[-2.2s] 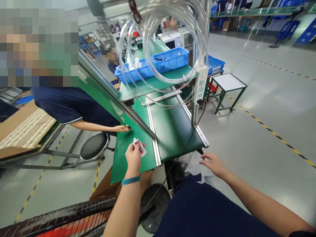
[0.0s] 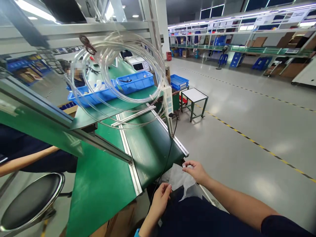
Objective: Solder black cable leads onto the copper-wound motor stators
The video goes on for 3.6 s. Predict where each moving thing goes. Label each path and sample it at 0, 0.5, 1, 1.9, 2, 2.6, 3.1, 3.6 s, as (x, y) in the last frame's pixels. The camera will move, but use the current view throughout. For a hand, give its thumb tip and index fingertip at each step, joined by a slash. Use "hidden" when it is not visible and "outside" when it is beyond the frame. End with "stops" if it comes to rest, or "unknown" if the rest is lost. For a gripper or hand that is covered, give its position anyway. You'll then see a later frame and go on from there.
left hand: (172, 184)/(171, 189) (180, 193)/(176, 189) (176, 198)/(174, 194) (173, 197)/(171, 193) (173, 198)/(171, 193) (173, 198)/(171, 194) (173, 197)/(170, 194) (173, 186)/(171, 180)
right hand: (183, 169)/(183, 168) (183, 170)/(184, 167) (180, 171)/(182, 169) (178, 174)/(180, 172) (178, 174)/(181, 172) (179, 175)/(182, 173) (180, 176)/(182, 174) (180, 179)/(182, 177)

